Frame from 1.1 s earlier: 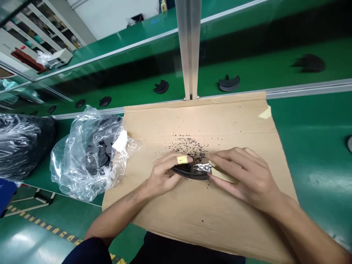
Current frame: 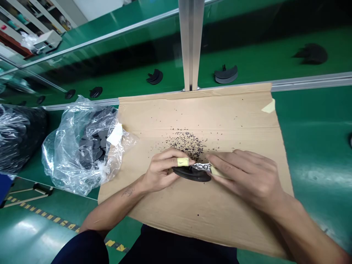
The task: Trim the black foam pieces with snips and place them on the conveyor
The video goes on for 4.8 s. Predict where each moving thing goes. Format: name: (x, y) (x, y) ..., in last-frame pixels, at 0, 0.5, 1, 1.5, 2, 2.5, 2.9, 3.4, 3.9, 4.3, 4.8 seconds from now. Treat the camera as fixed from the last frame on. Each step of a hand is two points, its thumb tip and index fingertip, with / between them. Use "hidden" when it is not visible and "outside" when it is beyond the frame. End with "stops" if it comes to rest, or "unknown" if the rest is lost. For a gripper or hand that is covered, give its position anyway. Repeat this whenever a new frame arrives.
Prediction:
yellow-handled snips: (210, 169) (223, 144) (231, 144) (232, 144) (233, 145) stops
round black foam assembly: (191, 173) (179, 154) (128, 74) (137, 88) (127, 87) (99, 83) stops
curved black foam piece: (155, 77) (155, 77) (155, 77) (155, 77) (152, 63) (195, 162) (202, 177) (211, 185) (206, 189) (199, 176) (199, 175)
flat oval black foam piece: hidden hidden hidden hidden hidden hidden hidden (95, 134) (194, 156) (193, 165) (194, 166)
left hand: (187, 167)/(197, 160) (181, 158)/(184, 150) (122, 71)/(131, 78) (138, 87)/(135, 83) (149, 76)/(146, 73) (187, 145)/(185, 144) (117, 129)/(117, 131) (95, 134)/(97, 132) (183, 160)/(187, 156) (189, 165)/(194, 150) (187, 166)/(196, 149)
right hand: (212, 165)/(204, 159) (216, 147)/(222, 139) (230, 142)/(228, 138) (231, 141)/(229, 140) (230, 142)/(228, 141) (211, 162)/(206, 138) (205, 160)/(201, 151) (207, 163)/(203, 156) (205, 175)/(201, 172) (201, 173)/(202, 172) (200, 170)/(203, 172)

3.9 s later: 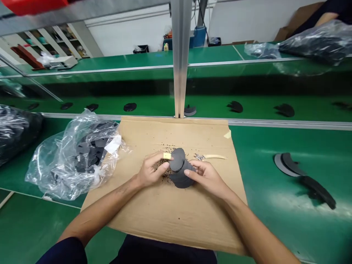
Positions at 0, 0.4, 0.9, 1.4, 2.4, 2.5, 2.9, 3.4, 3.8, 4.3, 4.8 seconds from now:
yellow-handled snips: (206, 158) (206, 158) (206, 158) (206, 158) (206, 158) (206, 158) (200, 156) (190, 172) stops
curved black foam piece: (183, 177) (180, 173) (179, 172) (175, 172) (174, 176) (174, 174) (167, 166) (168, 171) stops
flat oval black foam piece: (177, 159) (176, 166) (177, 166) (172, 170) (171, 174) (170, 172) (165, 165) (166, 170) stops
left hand: (170, 161)/(173, 159) (174, 166)/(178, 156) (172, 167)/(179, 154) (175, 173)/(179, 160) (175, 178)/(180, 165) (174, 174)/(179, 164) (173, 166)/(172, 159) (172, 169)/(174, 163) (173, 171)/(174, 166) (173, 172)/(175, 166) (174, 174)/(175, 166)
right hand: (183, 170)/(181, 171) (181, 169)/(182, 172) (180, 168)/(183, 172) (182, 175)/(175, 170) (181, 176)/(174, 168) (180, 177)/(174, 167) (198, 160)/(197, 153) (185, 173)/(181, 159) (185, 172)/(179, 161) stops

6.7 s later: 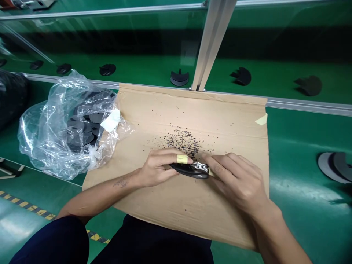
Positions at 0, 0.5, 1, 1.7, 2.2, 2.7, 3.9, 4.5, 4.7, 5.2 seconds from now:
yellow-handled snips: (209, 170) (209, 170) (228, 146) (225, 146) (227, 147) stops
curved black foam piece: (189, 170) (192, 169) (161, 102) (147, 81) (136, 63) stops
flat oval black foam piece: (186, 169) (189, 169) (159, 102) (147, 81) (136, 63) stops
curved black foam piece: (179, 78) (179, 78) (179, 78) (179, 78) (192, 117) (202, 154) (190, 172) (197, 170) (194, 172) (193, 174)
left hand: (187, 166)/(195, 160) (188, 167)/(193, 159) (152, 93)/(161, 101) (169, 70)/(167, 66) (180, 114)/(182, 110) (108, 112)/(108, 111) (187, 153)/(185, 150) (179, 150)/(185, 144) (188, 160)/(196, 153) (187, 159)/(195, 152)
right hand: (210, 163)/(203, 156) (206, 166)/(197, 160) (223, 144)/(226, 140) (224, 146)/(225, 143) (214, 156)/(220, 131) (206, 156)/(203, 152) (201, 174)/(197, 175) (197, 167)/(202, 169) (194, 170)/(200, 173) (192, 173)/(198, 176)

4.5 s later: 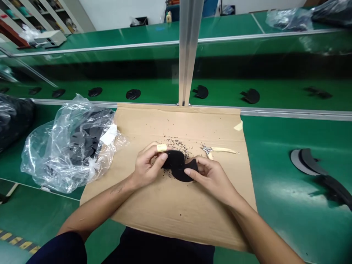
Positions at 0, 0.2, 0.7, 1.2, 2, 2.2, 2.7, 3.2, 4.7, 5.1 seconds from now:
yellow-handled snips: (213, 151) (213, 151) (213, 151) (213, 151) (213, 151) (213, 151) (213, 151) (213, 151) (198, 170) (197, 171)
curved black foam piece: (186, 172) (183, 174) (182, 175) (182, 174) (179, 177) (178, 177) (180, 176) (169, 160) (171, 168) (172, 169)
flat oval black foam piece: (173, 159) (178, 167) (179, 167) (179, 168) (175, 175) (174, 175) (175, 174) (165, 160) (168, 167) (168, 168)
left hand: (167, 154)/(172, 149) (177, 162)/(182, 156) (176, 162)/(182, 156) (176, 165)/(182, 153) (179, 177)/(186, 164) (179, 176)/(184, 166) (179, 176)/(182, 169) (174, 163)/(173, 154) (177, 169)/(178, 163) (176, 170)/(178, 164)
right hand: (183, 168)/(189, 170) (181, 171)/(188, 174) (179, 173)/(186, 177) (182, 170)/(185, 176) (187, 174)/(176, 169) (185, 174)/(175, 169) (184, 175)/(175, 170) (202, 162)/(206, 143) (192, 171)/(186, 158) (193, 170)/(184, 161)

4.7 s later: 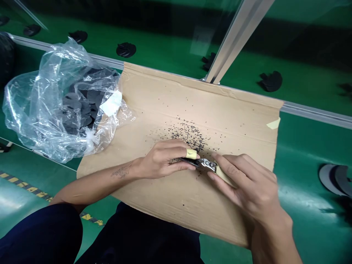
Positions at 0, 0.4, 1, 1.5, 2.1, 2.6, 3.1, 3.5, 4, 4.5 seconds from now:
yellow-handled snips: (217, 169) (216, 170) (218, 162) (223, 163) (198, 184) (222, 166) (221, 167) (220, 169) (220, 171) (238, 149)
curved black foam piece: (187, 162) (188, 163) (186, 160) (188, 156) (200, 163) (199, 162) (199, 165) (199, 168) (201, 168) (194, 140)
flat oval black foam piece: (185, 161) (185, 162) (184, 159) (186, 155) (197, 162) (196, 161) (196, 164) (196, 166) (198, 166) (192, 137)
left hand: (197, 167)/(199, 159) (196, 168)/(199, 161) (195, 165)/(202, 153) (196, 161)/(199, 149) (192, 158)/(195, 157) (190, 158)/(203, 154) (191, 160)/(206, 157) (190, 160)/(205, 158) (193, 165)/(207, 160) (181, 130)/(192, 126)
right hand: (210, 169)/(209, 154) (212, 168)/(206, 158) (213, 160)/(212, 151) (205, 162)/(211, 150) (205, 174)/(198, 169) (215, 161)/(215, 151) (216, 161)/(215, 154) (221, 159)/(217, 156) (221, 161)/(213, 158) (229, 149)/(232, 144)

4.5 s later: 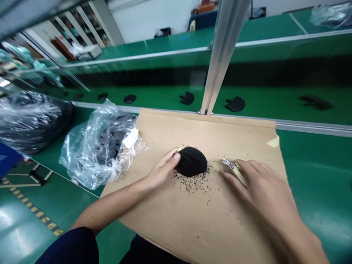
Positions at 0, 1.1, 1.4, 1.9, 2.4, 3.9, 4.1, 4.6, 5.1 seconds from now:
yellow-handled snips: (234, 169) (235, 177) (240, 174) (244, 173) (252, 173) stops
curved black foam piece: (191, 162) (166, 102) stops
flat oval black foam piece: (190, 160) (166, 102) stops
curved black foam piece: (188, 98) (188, 98) (188, 98) (184, 100) (224, 191) (216, 185) (216, 183) (211, 185) (210, 185)
flat oval black foam piece: hidden hidden hidden hidden hidden (199, 167) (195, 173) (195, 169) (197, 174)
left hand: (180, 155)/(190, 151) (224, 160)/(213, 157) (199, 123)/(196, 126) (180, 99)/(180, 101) (203, 197)/(205, 195) (198, 172)/(202, 158) (197, 174)/(205, 156) (196, 166)/(196, 157) (198, 173)/(201, 162)
right hand: (226, 169)/(230, 164) (231, 173)/(231, 169) (238, 171)/(238, 168) (243, 172)/(244, 169) (222, 178)/(210, 162) (214, 181)/(210, 166) (213, 181)/(208, 164) (210, 181)/(205, 167) (208, 182)/(203, 167)

